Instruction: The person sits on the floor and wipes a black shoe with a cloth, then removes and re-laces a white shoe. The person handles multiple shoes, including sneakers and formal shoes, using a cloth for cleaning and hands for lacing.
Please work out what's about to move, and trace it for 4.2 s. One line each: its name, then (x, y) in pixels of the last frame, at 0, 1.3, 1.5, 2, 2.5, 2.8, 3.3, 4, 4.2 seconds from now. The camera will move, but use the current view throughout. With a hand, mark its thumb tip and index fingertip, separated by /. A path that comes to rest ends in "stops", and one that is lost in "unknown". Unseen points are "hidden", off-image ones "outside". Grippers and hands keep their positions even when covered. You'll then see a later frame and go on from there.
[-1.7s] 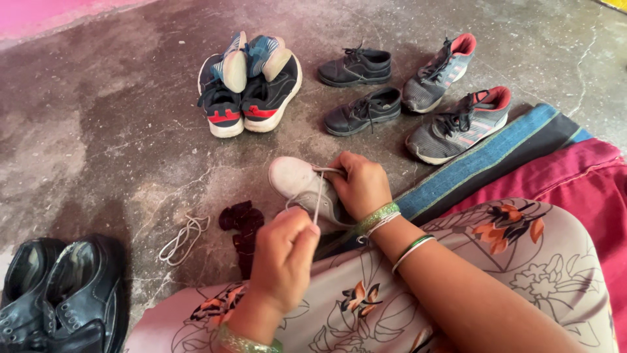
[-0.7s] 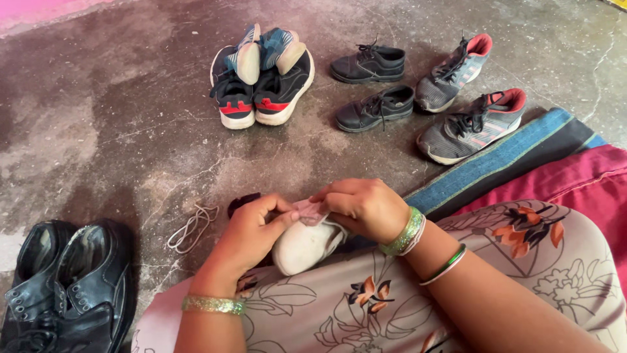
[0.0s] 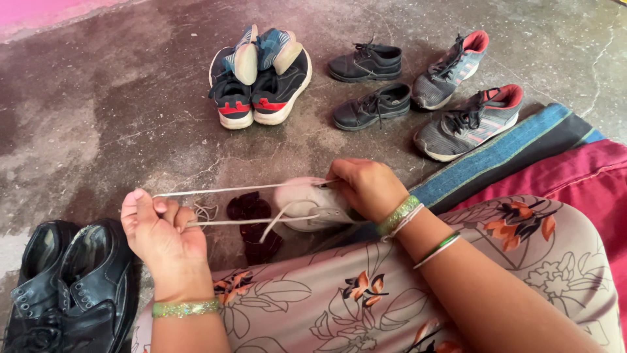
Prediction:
small white shoe: (312, 205) (313, 229) (310, 232) (316, 201) (317, 189) (303, 193) (158, 181) (332, 191) (330, 193)
white shoelace: (235, 206) (220, 227) (223, 229) (274, 232) (232, 239) stops
left hand: (138, 190)/(138, 196) (294, 206)/(293, 201) (282, 200)/(282, 194) (268, 190)/(273, 188) (276, 193)/(280, 190) (308, 223)/(294, 218) (147, 215)/(139, 211) (250, 194)/(233, 189) (189, 191)/(172, 168)
right hand: (335, 186)/(332, 180) (322, 212)/(317, 205) (319, 219)/(315, 213) (335, 192)/(331, 184) (334, 174)/(336, 164) (320, 184)/(322, 173) (309, 203)/(308, 195) (327, 191)/(344, 158) (323, 198)/(342, 162)

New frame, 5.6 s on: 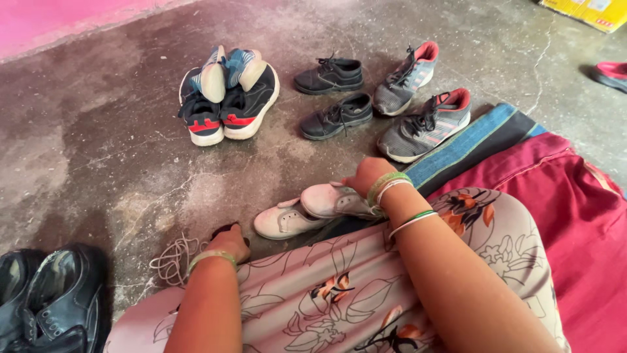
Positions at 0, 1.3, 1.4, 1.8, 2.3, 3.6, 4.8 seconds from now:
small white shoe: (338, 201) (277, 183) (274, 177) (259, 171) (266, 172) (273, 180) (261, 164)
dark maroon cloth: (226, 232) (245, 151) (257, 166) (229, 149) (265, 174) (266, 182) (241, 157)
left hand: (245, 245)/(236, 226) (264, 182)/(256, 172) (280, 196)/(275, 187) (247, 182)/(242, 172) (283, 195)/(283, 185) (286, 204)/(289, 188) (267, 186)/(265, 173)
right hand: (345, 183)/(363, 182) (294, 178)/(279, 167) (304, 170)/(286, 163) (296, 169)/(272, 163) (303, 174)/(287, 163) (299, 181)/(290, 170) (286, 184)/(283, 166)

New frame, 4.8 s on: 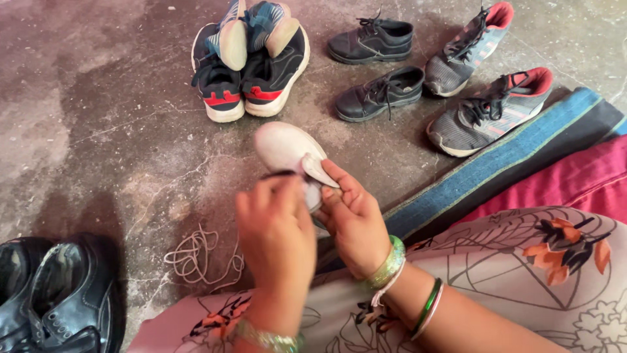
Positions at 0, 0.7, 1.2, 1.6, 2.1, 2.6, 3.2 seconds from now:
small white shoe: (294, 162) (294, 167) (299, 169) (303, 170) (287, 178) (296, 180) (300, 176)
dark maroon cloth: (284, 177) (287, 187) (282, 181) (292, 185) (308, 199) (297, 183) (311, 184)
left hand: (306, 198)/(303, 181) (308, 208)/(305, 189) (298, 196)/(296, 183) (297, 196)/(293, 186) (313, 200)/(310, 188) (313, 206)/(319, 193) (318, 211)/(328, 198)
right hand: (326, 191)/(320, 164) (322, 189)/(318, 163) (330, 184)/(323, 160) (332, 182)/(325, 158) (320, 188)/(328, 146) (330, 190)/(332, 158) (338, 183)/(341, 153)

